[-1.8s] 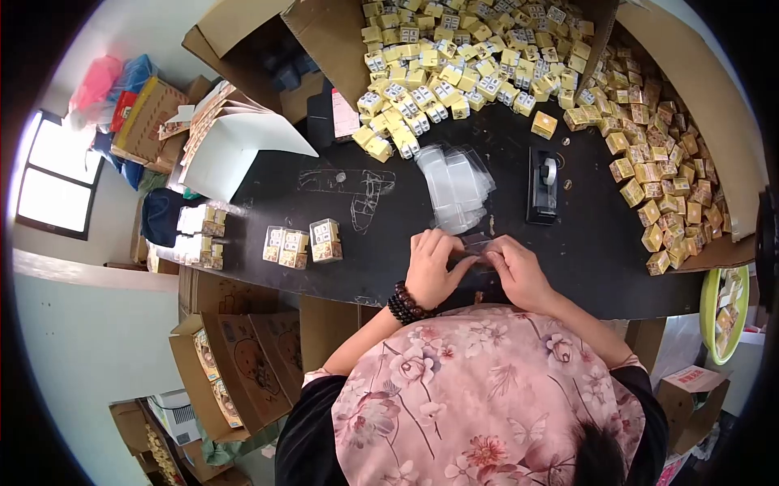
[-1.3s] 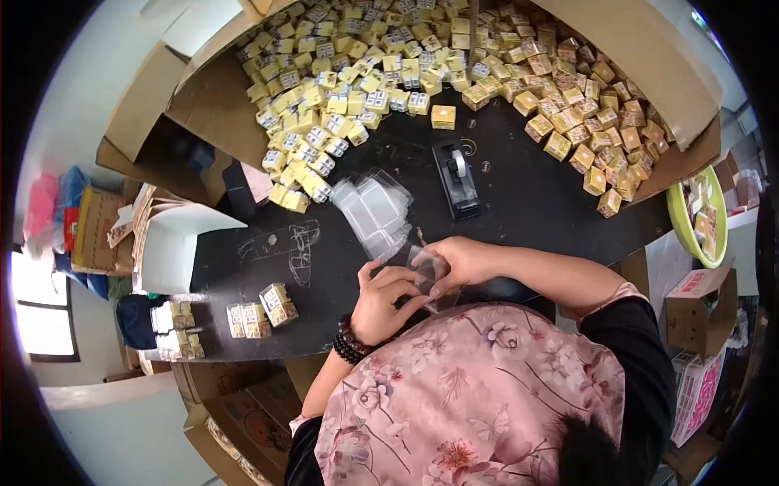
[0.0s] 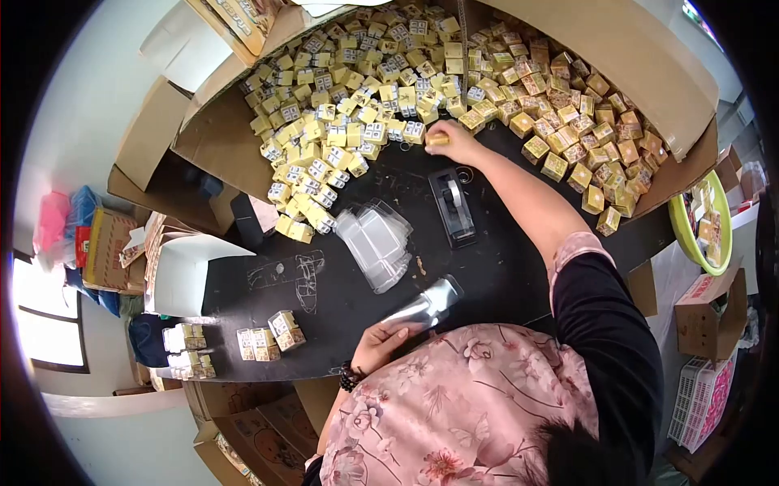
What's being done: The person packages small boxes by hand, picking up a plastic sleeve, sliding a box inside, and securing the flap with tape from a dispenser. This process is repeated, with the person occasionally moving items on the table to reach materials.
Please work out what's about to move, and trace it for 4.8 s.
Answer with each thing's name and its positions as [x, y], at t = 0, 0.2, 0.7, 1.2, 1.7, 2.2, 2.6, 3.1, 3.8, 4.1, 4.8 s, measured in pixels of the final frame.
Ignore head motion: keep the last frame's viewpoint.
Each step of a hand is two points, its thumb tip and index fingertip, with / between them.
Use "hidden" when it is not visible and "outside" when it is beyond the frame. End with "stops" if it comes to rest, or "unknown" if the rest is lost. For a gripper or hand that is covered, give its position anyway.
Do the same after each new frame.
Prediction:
clear plastic sleeve: [421, 309] [372, 277] [366, 293] [379, 294] [404, 269] [410, 316] [406, 315] [408, 312] [386, 340] [359, 301] [405, 298]
small orange box: [437, 140] [428, 202] [426, 274] [422, 267] [409, 266] [406, 309] [405, 303] [409, 300] [366, 354] [365, 318] [387, 304]
yellow keychain cube: hidden hidden hidden hidden hidden hidden hidden hidden [428, 103] [428, 151] [422, 294]
left hand: [407, 334]/[415, 314] [396, 307]/[372, 267] [420, 309]/[371, 259] [397, 305]/[395, 281] [409, 311]/[414, 288] [408, 317]/[403, 293] [408, 307]/[381, 285] [409, 303]/[398, 279] [369, 365]/[372, 337] [376, 332]/[361, 303] [391, 308]/[382, 277]
right hand: [430, 153]/[429, 133] [432, 204]/[417, 193] [429, 270]/[424, 239] [429, 267]/[425, 243] [426, 266]/[440, 231] [413, 305]/[407, 294] [408, 295]/[405, 288] [420, 288]/[409, 284] [426, 109]/[424, 88] [439, 132]/[418, 139] [419, 298]/[431, 272]

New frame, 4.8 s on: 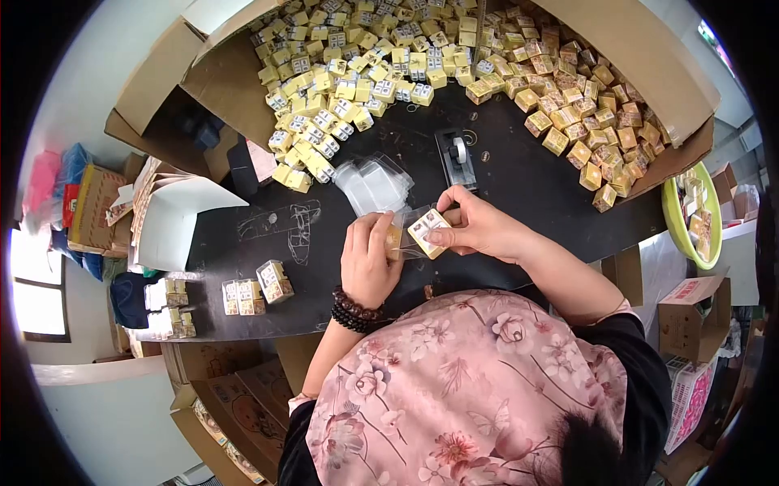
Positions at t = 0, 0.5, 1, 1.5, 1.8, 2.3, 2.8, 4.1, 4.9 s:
clear plastic sleeve: [410, 238] [411, 244] [411, 242] [417, 246] [422, 251] [428, 256] [434, 264] [449, 214] [438, 219]
small orange box: [392, 242] [403, 256] [404, 256] [412, 260] [419, 267] [434, 279] [436, 282] [448, 227] [442, 234]
yellow keychain cube: [430, 232] [412, 240] [413, 238] [419, 241] [427, 247] [425, 250] [432, 252] [452, 205] [437, 209]
left hand: [393, 250]/[390, 212] [414, 260]/[398, 221] [427, 258]/[400, 219] [437, 272]/[419, 224] [438, 278]/[426, 227] [398, 235]/[430, 226] [437, 266]/[438, 229] [448, 191]/[460, 181] [441, 215]/[444, 190]
right hand: [429, 232]/[438, 212] [428, 241]/[431, 221] [441, 247]/[439, 237] [441, 252]/[434, 242] [441, 235]/[439, 226] [438, 252]/[429, 229] [434, 248]/[432, 238] [475, 185]/[472, 187] [463, 215]/[460, 220]

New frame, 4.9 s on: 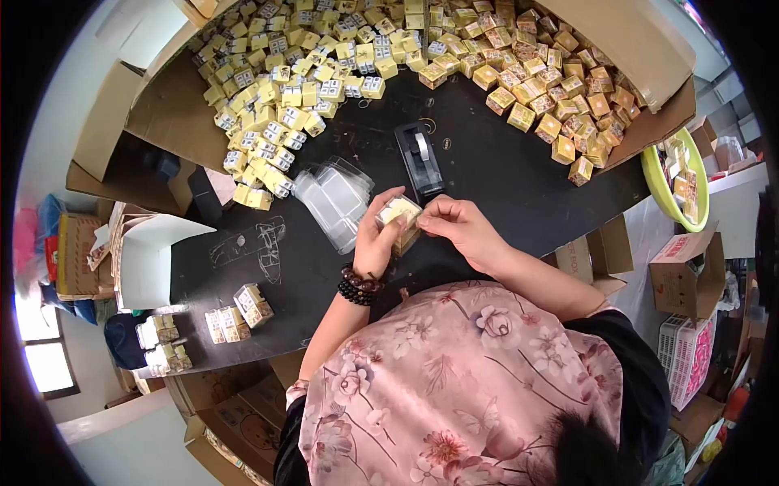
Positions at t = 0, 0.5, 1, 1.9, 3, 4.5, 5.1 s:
clear plastic sleeve: [399, 224] [397, 228] [407, 220] [389, 219] [243, 316] [203, 339] [207, 343]
yellow keychain cube: [397, 214] [391, 218] [402, 210] [379, 212] [235, 316] [195, 341] [189, 349]
clear plastic sleeve: hidden hidden hidden hidden hidden [337, 181] [329, 266]
filled clear package: [253, 305] [253, 305] [253, 305] [253, 305] [224, 324] [189, 347] [193, 348]
filled clear package: [234, 323] [234, 323] [234, 323] [234, 323] [234, 323] [179, 355] [181, 354]
filled clear package: [215, 327] [215, 327] [215, 327] [215, 327] [215, 327] [168, 360] [169, 357]
left hand: [401, 220]/[402, 191] [363, 203]/[394, 196] [381, 188]/[412, 186] [350, 201]/[389, 190] [245, 313]/[221, 316] [205, 332]/[182, 339] [335, 273]/[319, 266]
right hand: [424, 218]/[422, 224] [412, 232]/[429, 234] [437, 182]/[439, 182] [418, 232]/[421, 239] [390, 258]/[393, 253] [344, 187]/[349, 171] [358, 250]/[353, 243]

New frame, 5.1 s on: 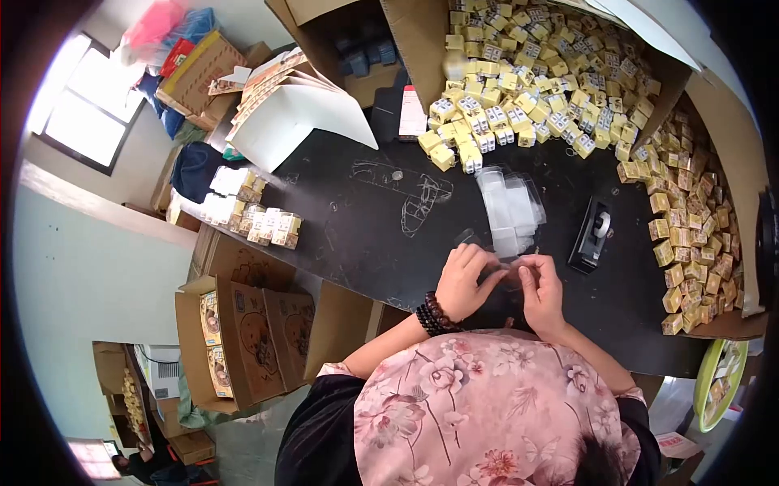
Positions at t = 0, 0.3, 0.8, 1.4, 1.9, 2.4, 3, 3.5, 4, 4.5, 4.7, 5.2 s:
clear plastic sleeve: [497, 261] [522, 299] [528, 318] [550, 276] [548, 271] [541, 260] [571, 259] [555, 294] [553, 296] [552, 295] [551, 296] [552, 301]
small orange box: [663, 253] [663, 253] [663, 253] [657, 262] [584, 279] [585, 267] [574, 259] [558, 281] [557, 286] [554, 288] stops
left hand: [497, 270]/[491, 256] [518, 299]/[514, 295] [496, 322]/[502, 325] [531, 290]/[539, 268] [543, 294]/[553, 266] [538, 284]/[543, 274] [519, 321]/[537, 308] [550, 289]/[556, 253] [555, 294]/[555, 256] [553, 297]/[561, 265] [550, 300]/[560, 268] [549, 302]/[557, 267]
right hand: [529, 267]/[528, 259] [526, 305]/[507, 279] [587, 266]/[600, 239] [651, 271]/[663, 258] [580, 291]/[590, 261] [587, 281]/[602, 255] [578, 274]/[592, 250] [573, 284]/[576, 271] [565, 286]/[564, 275] [566, 278]/[562, 277] [566, 277]/[564, 276] [569, 281]/[565, 286]

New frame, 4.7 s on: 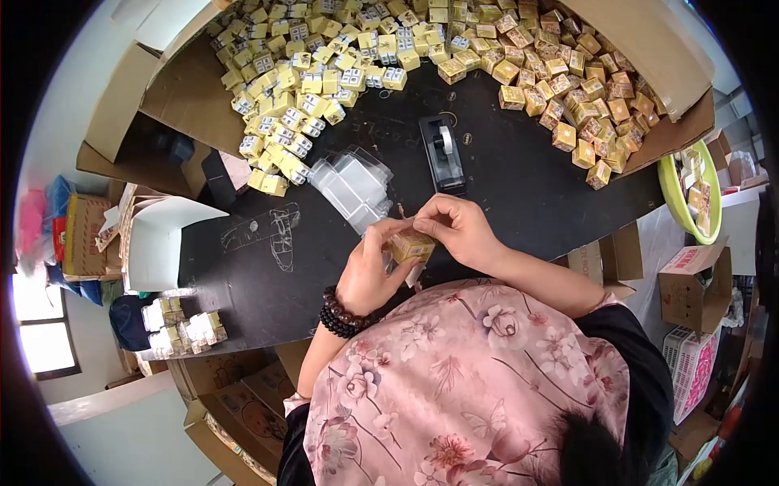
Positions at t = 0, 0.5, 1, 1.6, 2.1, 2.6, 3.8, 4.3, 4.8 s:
clear plastic sleeve: [411, 253] [416, 257] [415, 251] [434, 237] [431, 232] [395, 256] [308, 262] [349, 249] [360, 254]
small orange box: [411, 247] [417, 245] [418, 230] [445, 211] [436, 224] [374, 247] [288, 282] [313, 271] [348, 282]
yellow keychain cube: hidden hidden hidden hidden hidden hidden [329, 224] [355, 245] [362, 253]
left hand: [414, 257]/[398, 224] [416, 259]/[398, 224] [416, 243]/[405, 209] [440, 213]/[442, 177] [431, 230]/[435, 210] [388, 252]/[377, 235] [331, 280]/[290, 251] [345, 271]/[323, 236] [386, 278]/[354, 232]
right hand: [417, 225]/[416, 224] [420, 228]/[421, 233] [426, 233]/[414, 220] [464, 177]/[460, 182] [452, 211]/[449, 219] [385, 241]/[408, 242] [328, 200]/[311, 217] [362, 228]/[362, 225] [379, 260]/[368, 251]

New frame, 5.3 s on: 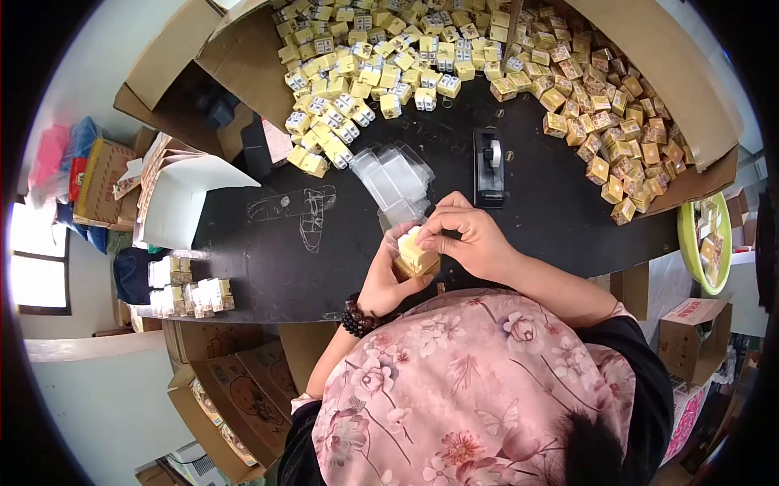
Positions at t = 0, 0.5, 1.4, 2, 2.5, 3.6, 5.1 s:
clear plastic sleeve: [414, 249] [423, 252] [433, 269] [435, 271] [468, 228] [475, 229] [283, 257]
small orange box: [411, 266] [424, 269] [439, 287] [435, 290] [464, 243] [474, 245] hidden
yellow keychain cube: [417, 248] [424, 250] [430, 260] [435, 257] [471, 218] [475, 217] [282, 255]
left hand: [430, 276]/[415, 224] [437, 280]/[423, 224] [412, 247]/[440, 232] [438, 272]/[440, 242] [467, 203]/[478, 188] [467, 203]/[483, 192] [303, 256]/[265, 249]
right hand: [422, 247]/[418, 239] [424, 247]/[427, 242] [430, 250]/[432, 245] [448, 249]/[435, 242] [495, 195]/[493, 191] [481, 225]/[489, 236] [601, 196]/[614, 188]

